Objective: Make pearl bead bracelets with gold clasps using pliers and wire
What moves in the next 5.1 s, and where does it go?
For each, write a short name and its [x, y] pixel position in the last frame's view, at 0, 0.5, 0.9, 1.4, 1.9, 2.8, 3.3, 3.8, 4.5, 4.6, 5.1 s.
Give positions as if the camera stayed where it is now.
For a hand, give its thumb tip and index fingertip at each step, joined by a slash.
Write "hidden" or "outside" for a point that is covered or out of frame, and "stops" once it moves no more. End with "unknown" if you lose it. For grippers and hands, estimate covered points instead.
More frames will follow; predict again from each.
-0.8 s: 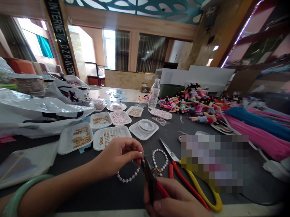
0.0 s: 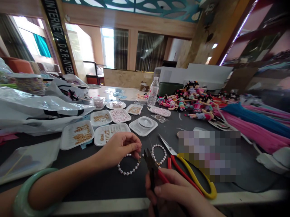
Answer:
right hand: [155, 191]/[148, 184] [154, 192]/[148, 186] [151, 193]/[144, 189] [153, 189]/[148, 190] [156, 196]/[150, 193] [153, 192]/[146, 189] stops

